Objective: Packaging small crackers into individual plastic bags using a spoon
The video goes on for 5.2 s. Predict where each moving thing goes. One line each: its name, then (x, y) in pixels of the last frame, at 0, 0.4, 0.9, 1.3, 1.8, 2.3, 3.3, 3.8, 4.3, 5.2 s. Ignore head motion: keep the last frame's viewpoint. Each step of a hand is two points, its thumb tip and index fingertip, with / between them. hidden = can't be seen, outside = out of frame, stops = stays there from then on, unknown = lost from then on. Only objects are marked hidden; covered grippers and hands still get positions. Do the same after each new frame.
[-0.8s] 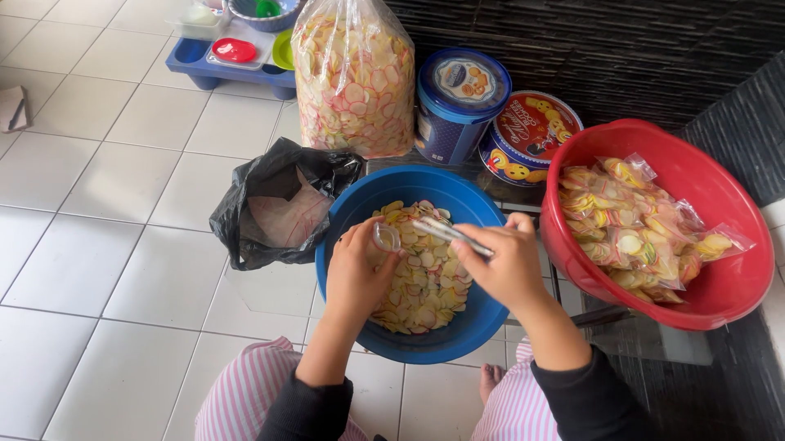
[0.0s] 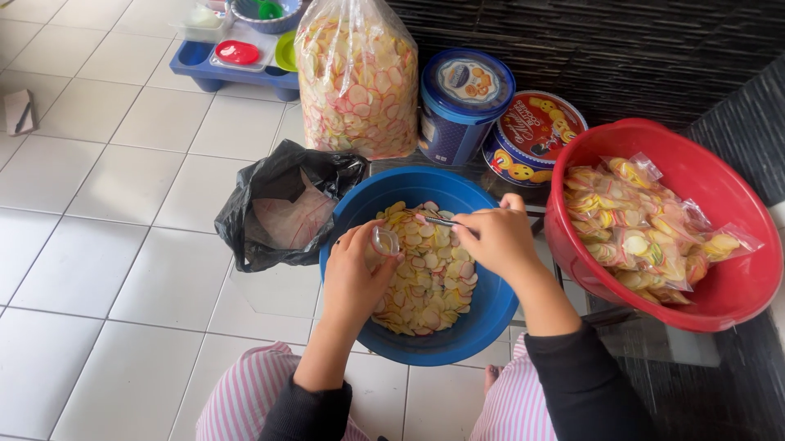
small metal tongs: (449, 224) (447, 247) (448, 233) (455, 224) (450, 233) (450, 244) (455, 241) (453, 240) (435, 246) (432, 249)
left hand: (400, 255)/(378, 219) (405, 266)/(391, 226) (408, 257)/(390, 220) (404, 261)/(386, 223) (411, 254)/(389, 219) (390, 246)/(386, 216) (412, 259)/(395, 219) (413, 253)/(397, 213) (408, 248)/(382, 209) (420, 261)/(404, 217)
right hand: (457, 230)/(455, 223) (454, 250)/(447, 240) (448, 246)/(447, 237) (464, 229)/(458, 220) (453, 241)/(448, 228) (457, 249)/(458, 251) (467, 245)/(461, 238) (458, 252)/(456, 236) (439, 250)/(441, 250) (439, 255)/(436, 244)

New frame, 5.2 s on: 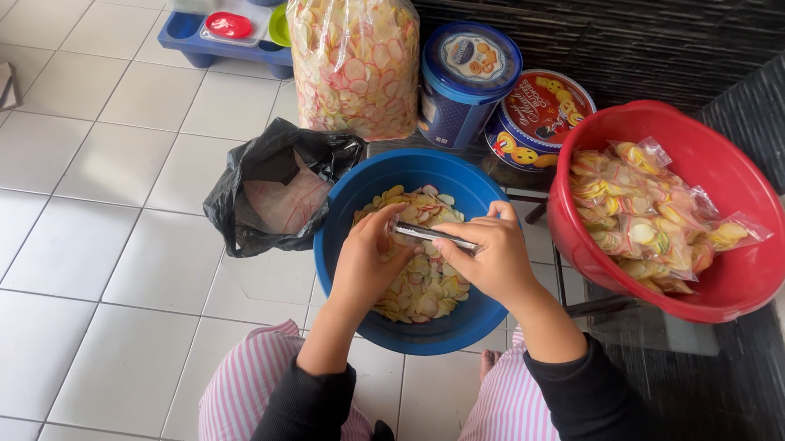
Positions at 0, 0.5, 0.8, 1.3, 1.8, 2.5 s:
small metal tongs: (432, 235) (468, 186) (461, 234) (473, 226) (707, 187) (456, 219)
small clear plastic bag with crackers: (397, 235) (405, 245) (426, 253) (448, 238) (663, 166) (669, 212)
left hand: (419, 247)/(403, 201) (391, 238)/(416, 203) (425, 234)/(447, 207) (434, 229)/(428, 228) (390, 202)/(399, 201) (256, 210)/(269, 214)
right hand: (439, 242)/(436, 230) (486, 206)/(460, 201) (432, 243)/(442, 249) (450, 235)/(460, 233) (654, 178)/(660, 179) (449, 225)/(451, 225)

